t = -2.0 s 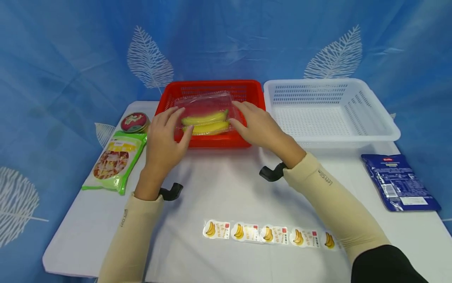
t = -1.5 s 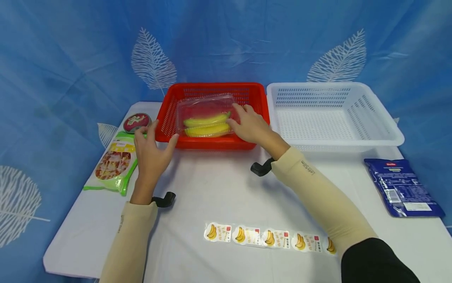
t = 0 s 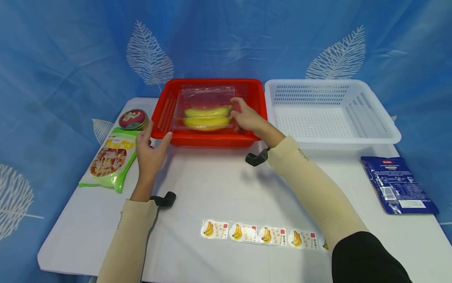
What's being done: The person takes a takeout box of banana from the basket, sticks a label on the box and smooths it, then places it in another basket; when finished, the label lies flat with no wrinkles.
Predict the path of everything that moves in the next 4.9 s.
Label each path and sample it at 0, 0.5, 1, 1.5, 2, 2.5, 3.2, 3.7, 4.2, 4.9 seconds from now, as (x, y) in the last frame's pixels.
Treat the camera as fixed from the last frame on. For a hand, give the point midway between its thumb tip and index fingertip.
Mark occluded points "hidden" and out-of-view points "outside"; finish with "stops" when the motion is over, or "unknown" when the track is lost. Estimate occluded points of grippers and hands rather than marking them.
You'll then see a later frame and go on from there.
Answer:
clear plastic takeout box of bananas: (205, 110) (211, 105) (215, 95) (225, 113) (238, 148) (257, 174) (265, 181) (266, 177) stops
left hand: (160, 127) (160, 126) (160, 126) (160, 126) (161, 126) (160, 127) (160, 128) (162, 130) (153, 128) (204, 186)
right hand: (232, 105) (238, 100) (250, 96) (275, 116) (292, 152) (308, 182) (308, 187) (309, 184) (306, 185) (310, 184)

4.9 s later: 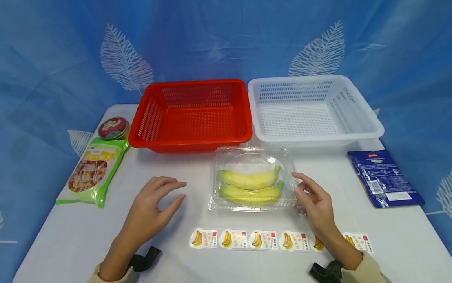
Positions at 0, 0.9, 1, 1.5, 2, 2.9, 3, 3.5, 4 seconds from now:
white banana label sticker: (203, 239) (203, 239) (203, 239) (204, 238) (199, 240) (192, 210) (195, 205) (219, 192) (232, 181)
left hand: (188, 194) (210, 238) (211, 239) (211, 240) (209, 238) (198, 212) (201, 209) (223, 186) (239, 174)

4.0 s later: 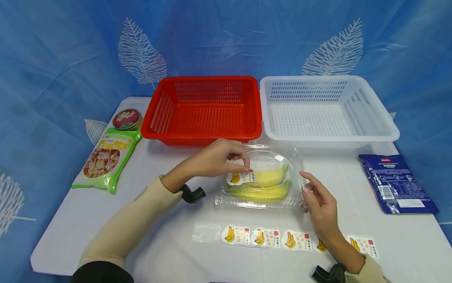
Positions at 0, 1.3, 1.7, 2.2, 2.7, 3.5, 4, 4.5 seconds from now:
white banana label sticker: (241, 178) (256, 168) stops
left hand: (248, 172) (265, 164) (260, 160) (225, 162) (227, 168) stops
right hand: (306, 184) (306, 185) (307, 185) (306, 185) (306, 184) (318, 176) (360, 145) (370, 136)

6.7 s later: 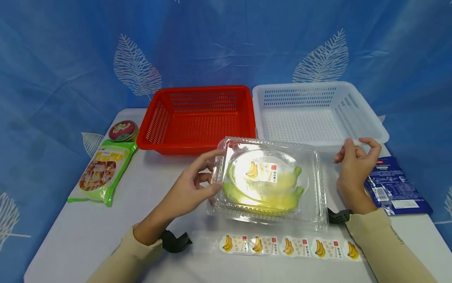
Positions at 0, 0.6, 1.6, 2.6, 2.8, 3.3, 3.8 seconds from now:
clear plastic takeout box of bananas: (268, 182) (278, 152) (302, 114) (315, 114) (316, 116) (316, 121) (315, 123)
white banana label sticker: (261, 171) (273, 142) (296, 101) (317, 104) (318, 107) (317, 113) (316, 115)
left hand: (225, 169) (240, 139) (267, 99) (298, 99) (300, 102) (300, 109) (298, 112)

